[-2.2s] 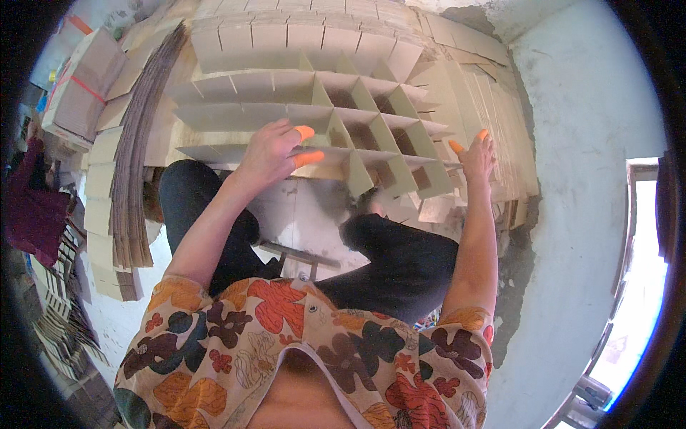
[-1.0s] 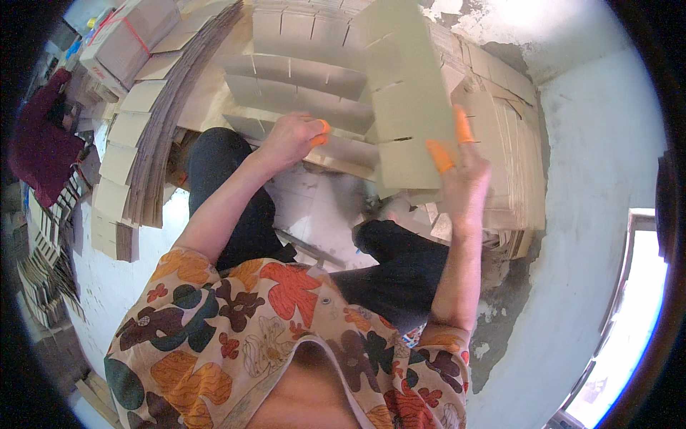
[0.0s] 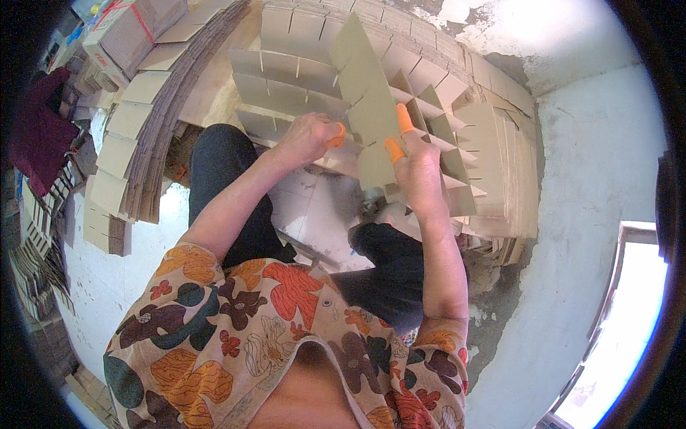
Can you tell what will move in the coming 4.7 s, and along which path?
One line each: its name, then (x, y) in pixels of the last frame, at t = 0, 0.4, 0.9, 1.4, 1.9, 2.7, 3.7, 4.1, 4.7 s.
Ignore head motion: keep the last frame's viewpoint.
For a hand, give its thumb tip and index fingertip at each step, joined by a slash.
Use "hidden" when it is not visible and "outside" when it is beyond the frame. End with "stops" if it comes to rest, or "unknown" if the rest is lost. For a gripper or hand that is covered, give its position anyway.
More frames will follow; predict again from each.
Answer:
cardboard divider grid: (343, 107) (344, 110) (356, 122) (366, 130) (360, 128) (313, 103) (355, 123) (368, 130) (364, 123)
short slotted cardboard strip: (367, 102) (359, 102) (355, 130) stops
short slotted cardboard strip: hidden hidden hidden (483, 152) (567, 144) (332, 86) (317, 113) stops
short slotted cardboard strip: hidden hidden hidden hidden hidden hidden hidden (489, 153) (507, 154)
left hand: (338, 141)/(334, 136) (341, 142)/(339, 135) (339, 146)/(338, 137) (334, 149)/(333, 131) (313, 145)/(313, 123) (296, 132)/(297, 126) (301, 136)/(300, 128) (297, 146)/(304, 119) (291, 139)/(291, 108)
right hand: (398, 149)/(399, 138) (380, 150)/(379, 139) (399, 148)/(400, 143) (480, 188)/(505, 183) (546, 182)/(559, 179) (368, 128)/(370, 90) (343, 149)/(346, 139) (495, 188)/(519, 188) (510, 195)/(524, 199)

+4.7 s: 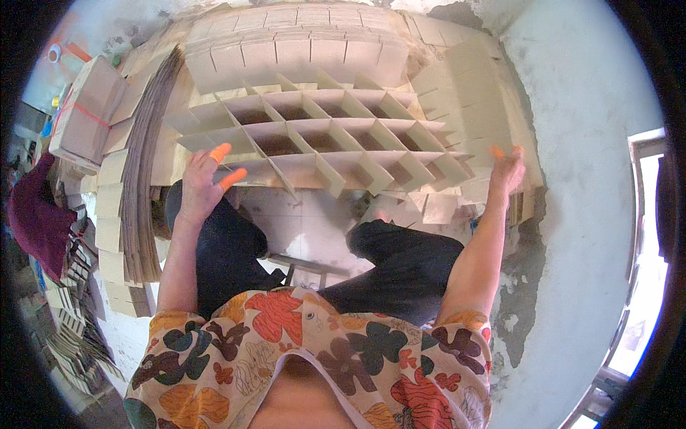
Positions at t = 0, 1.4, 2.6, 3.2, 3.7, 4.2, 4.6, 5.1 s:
cardboard divider grid: (322, 137) (322, 137) (322, 137) (322, 137) (307, 125) (318, 114) (214, 120) (105, 196)
short slotted cardboard strip: (479, 105) (210, 110) (219, 142) hidden hidden hidden hidden hidden
short slotted cardboard strip: hidden (160, 173) (161, 165) (204, 139) (524, 80) (505, 101) (543, 123) (459, 70)
left hand: (239, 173)/(226, 147) (167, 192)/(172, 186) (167, 188)/(170, 180) (195, 190)/(196, 174) (254, 141)/(258, 86) (264, 105)/(276, 78) (207, 127)/(204, 120) (123, 170)/(112, 170)
right hand: (498, 148)/(514, 148) (252, 143)/(257, 123) (251, 170)/(243, 151) (221, 195)/(225, 171) (509, 120)/(510, 108) (519, 131)/(517, 126) (544, 152)/(539, 139) (478, 98)/(471, 91)

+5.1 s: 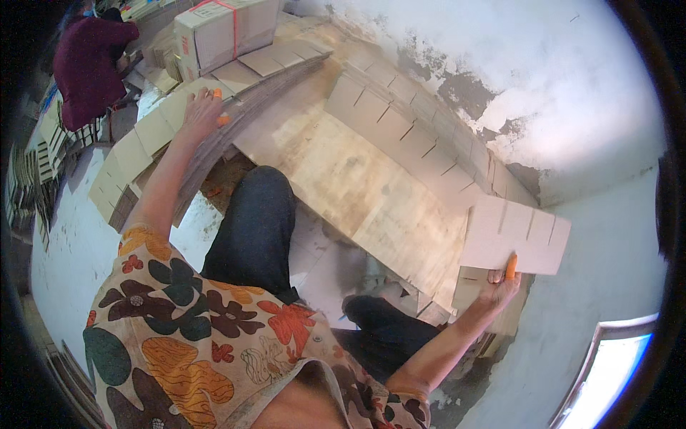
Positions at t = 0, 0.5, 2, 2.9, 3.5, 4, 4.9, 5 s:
cardboard divider grid: (198, 113) (251, 98) hidden hidden hidden hidden hidden hidden
short slotted cardboard strip: (517, 236) (425, 196) (507, 200) (499, 194) (498, 194) (497, 195) (487, 198) (486, 198)
long slotted cardboard strip: hidden (386, 118) (420, 167) (435, 205) (434, 212) (435, 215) (426, 222) (426, 222)
long slotted cardboard strip: hidden hidden (423, 144) (420, 140) (413, 153) (415, 155) (435, 194) (435, 195)
left hand: (225, 107)/(216, 96) (402, 191)/(402, 189) (450, 186)/(453, 185) (460, 182)/(467, 161) (453, 173)/(458, 169) (459, 175)/(462, 174) (455, 174)/(463, 155) (453, 173)/(462, 155)
right hand: (516, 260)/(515, 253) (436, 222)/(452, 207) (485, 233)/(513, 224) (472, 242)/(496, 226) (473, 244)/(498, 225) (473, 246)/(499, 227) (461, 250)/(489, 232) (461, 250)/(489, 232)

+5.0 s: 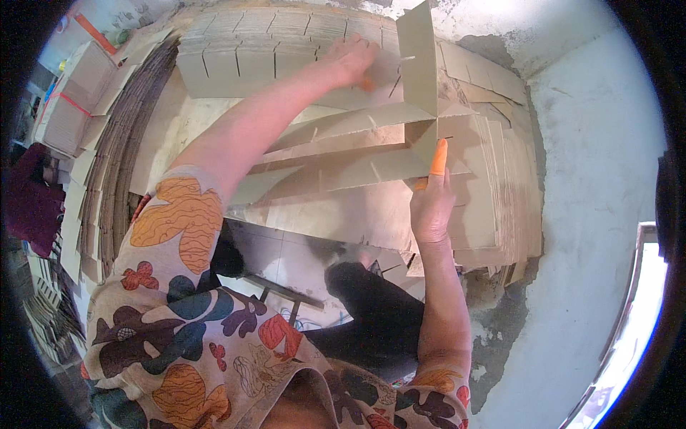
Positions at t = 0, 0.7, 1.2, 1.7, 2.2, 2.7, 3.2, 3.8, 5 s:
short slotted cardboard strip: (421, 94) (428, 94) (428, 110) (430, 147) (404, 201) stops
long slotted cardboard strip: (332, 172) (334, 174) (327, 188) (313, 216) (298, 207) (298, 207) (298, 207) (287, 206) (291, 201)
long slotted cardboard strip: (332, 127) (334, 129) (328, 137) (318, 155) (292, 157) stops
long slotted cardboard strip: (295, 64) (294, 73) (294, 72) (301, 102) (294, 129) (294, 129) (294, 129) (294, 129) (281, 122)
short slotted cardboard strip: hidden hidden hidden hidden (469, 167) (465, 163) (491, 168) (428, 168) (385, 159)
left hand: (370, 80)/(371, 53) (365, 64)/(371, 60) (379, 65)/(382, 62) (386, 97)/(380, 90) (328, 132)/(327, 109) (278, 210)/(278, 175) (292, 217)/(288, 183) (313, 209)/(307, 201) (309, 125)/(313, 110)
right hand: (418, 179)/(447, 142) (424, 184)/(448, 148) (430, 195)/(447, 152) (440, 231)/(449, 192) (451, 214)/(463, 200) (476, 210)/(500, 203) (504, 212)/(510, 213) (466, 224)/(493, 191) (421, 217)/(439, 188)

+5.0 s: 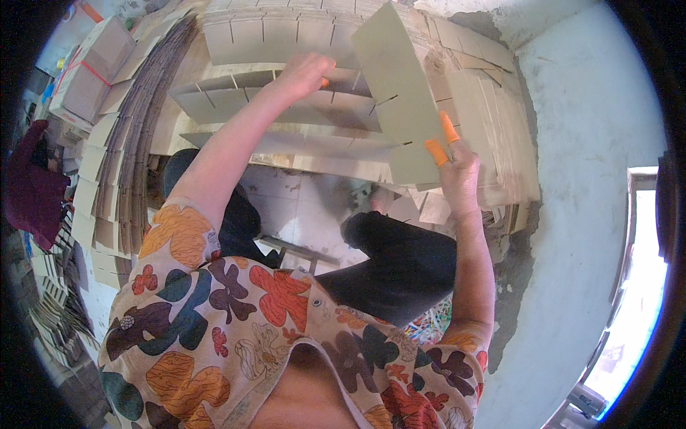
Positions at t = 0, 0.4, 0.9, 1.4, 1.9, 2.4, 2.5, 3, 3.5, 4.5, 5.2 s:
short slotted cardboard strip: (399, 94) (398, 93) (390, 102) (378, 120) stops
short slotted cardboard strip: hidden hidden hidden (463, 119) (463, 119) (470, 117) (478, 117) (383, 82) (356, 88) (333, 118) (333, 118)
left hand: (325, 82)/(328, 69) (324, 77)/(324, 70) (324, 70)/(323, 68) (328, 70)/(325, 67) (315, 99)/(311, 75) (296, 111)/(293, 89) (297, 115)/(293, 93) (329, 147)/(319, 134) (332, 145)/(326, 138) (333, 141)/(330, 134) (327, 143)/(327, 133)
right hand: (431, 145)/(444, 120) (432, 143)/(444, 117) (422, 150)/(427, 118) (396, 154)/(398, 141) (472, 150)/(497, 140) (483, 158)/(499, 151) (490, 154)/(504, 149) (427, 129)/(437, 90) (395, 123)/(396, 91) (394, 123)/(394, 109) (472, 158)/(496, 149)

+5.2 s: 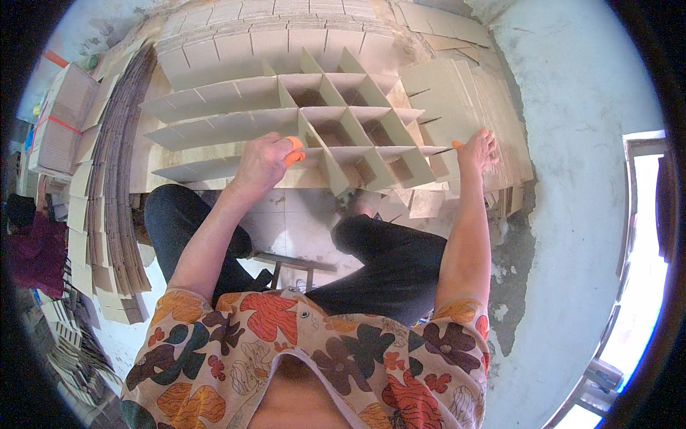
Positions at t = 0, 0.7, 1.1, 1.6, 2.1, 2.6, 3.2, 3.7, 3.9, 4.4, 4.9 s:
long slotted cardboard strip: (295, 161) (270, 159) (258, 155) (270, 156) (256, 159) (255, 157) (255, 153) (255, 151) (256, 153) (262, 158) (267, 157)
short slotted cardboard strip: (442, 107) (495, 63) (481, 38) (403, 79) (322, 68) (265, 102) (261, 97) (262, 106) (265, 117) (270, 133) (270, 133)
short slotted cardboard strip: hidden (446, 74) (409, 60) (341, 108) (330, 193) (330, 193) (330, 193) (330, 193) (330, 193) (297, 130) (361, 119)
left hand: (299, 158)/(296, 147) (279, 161)/(274, 137) (274, 154)/(273, 150) (276, 160)/(272, 145) (249, 165)/(243, 162) (250, 163)/(246, 162) (251, 158)/(248, 156) (253, 152)/(251, 150) (255, 152)/(253, 150) (254, 158)/(250, 150) (253, 157)/(247, 149)
right hand: (458, 146)/(481, 132) (502, 118)/(517, 117) (504, 97)/(524, 94) (440, 108)/(441, 107) (373, 105)/(383, 61) (301, 128)/(290, 76) (295, 112)/(283, 75) (286, 118)/(272, 89) (283, 125)/(275, 103) (315, 113)/(332, 86) (406, 132)/(416, 121)

